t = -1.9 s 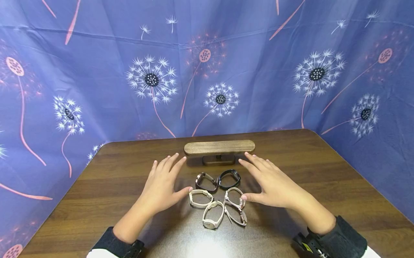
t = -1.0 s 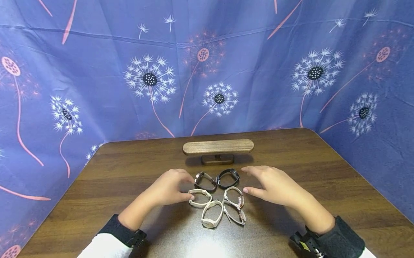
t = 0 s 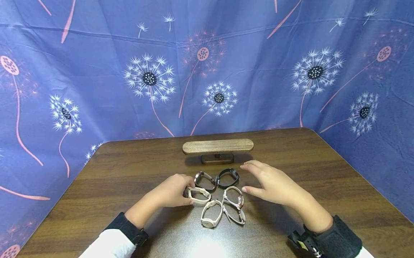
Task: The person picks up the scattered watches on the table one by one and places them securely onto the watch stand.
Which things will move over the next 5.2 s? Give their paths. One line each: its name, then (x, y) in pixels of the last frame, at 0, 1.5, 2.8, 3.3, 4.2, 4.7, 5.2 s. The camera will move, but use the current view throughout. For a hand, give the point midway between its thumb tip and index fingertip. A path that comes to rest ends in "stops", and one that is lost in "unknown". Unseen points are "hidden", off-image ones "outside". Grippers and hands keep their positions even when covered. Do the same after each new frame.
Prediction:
cream watch with white face: (199, 195) (202, 172) (213, 171) (210, 171) (178, 152) (173, 147) (177, 145)
left hand: (196, 197) (209, 171) (218, 172) (215, 170) (183, 152) (178, 147) (182, 146)
right hand: (246, 178) (226, 168) (221, 173) (220, 171) (257, 144) (262, 139) (257, 143)

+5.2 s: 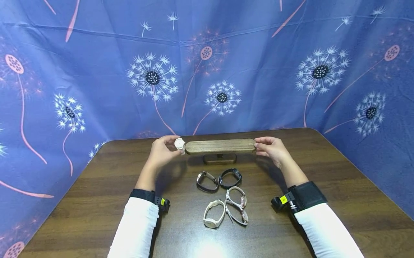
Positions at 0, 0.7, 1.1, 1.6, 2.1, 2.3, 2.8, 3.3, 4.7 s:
cream watch with white face: (180, 145) (186, 148) (184, 149) (185, 150) (186, 150) (187, 151) (190, 151) (193, 150) (203, 150)
left hand: (184, 146) (189, 148) (188, 149) (189, 151) (191, 151) (192, 151) (194, 151) (198, 150) (210, 149)

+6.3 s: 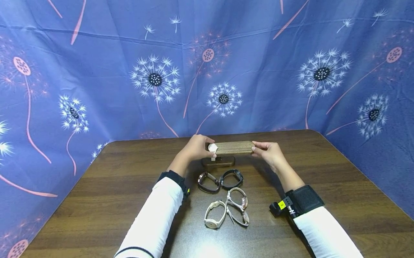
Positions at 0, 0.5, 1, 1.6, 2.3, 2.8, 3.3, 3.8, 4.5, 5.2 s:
black watch with dark face: (231, 179) (231, 179) (231, 179) (232, 179) (233, 177) (232, 168) (231, 159) (224, 162) (218, 160) (221, 168)
left hand: (220, 149) (211, 147) (192, 154) (197, 162) (198, 164) (205, 159) (217, 159) (226, 161) (214, 153) (221, 159)
right hand: (257, 146) (260, 145) (254, 157) (243, 176) (247, 174) (245, 163) (244, 152) (237, 159) (231, 162) (225, 169)

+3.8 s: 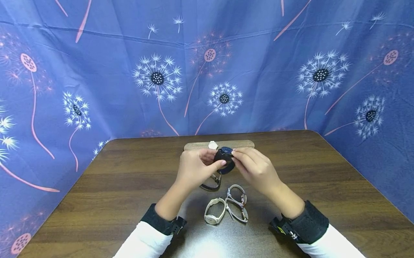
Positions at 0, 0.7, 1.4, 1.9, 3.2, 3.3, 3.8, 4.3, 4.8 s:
black watch with dark face: (224, 159) (218, 157) (221, 165) (226, 166) (265, 138) (263, 140) (251, 144) (241, 145) (232, 146)
left hand: (226, 159) (214, 150) (222, 157) (224, 158) (183, 136) (185, 137) (193, 147) stops
right hand: (237, 156) (232, 159) (226, 166) (229, 167) (271, 136) (269, 138) (256, 143) (245, 145) (236, 145)

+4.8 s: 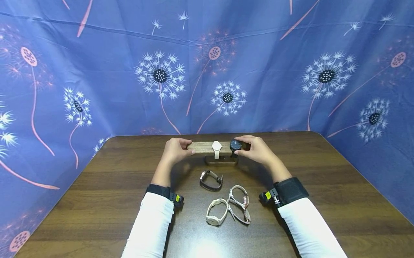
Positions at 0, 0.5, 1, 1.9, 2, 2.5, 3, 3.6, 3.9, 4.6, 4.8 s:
left hand: (196, 147) (196, 147) (197, 147) (196, 148) (196, 148) (195, 150) (199, 159) (205, 179) (206, 180) (202, 175) (203, 169)
right hand: (239, 146) (232, 146) (232, 147) (235, 147) (236, 148) (237, 153) (238, 162) (239, 165) (239, 167) stops

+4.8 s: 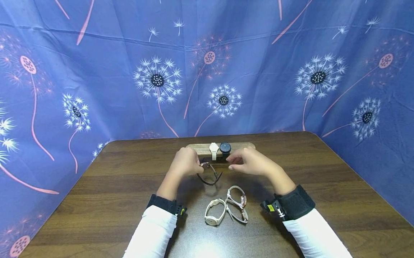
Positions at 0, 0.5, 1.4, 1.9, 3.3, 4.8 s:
dark brown strap watch with white face: (209, 173) (219, 157) (220, 152) (227, 149) (205, 140) (179, 146)
left hand: (201, 170) (210, 156) (219, 150) (232, 153) (208, 140) (181, 147)
right hand: (233, 166) (227, 153) (230, 146) (233, 144) (255, 131) (257, 146)

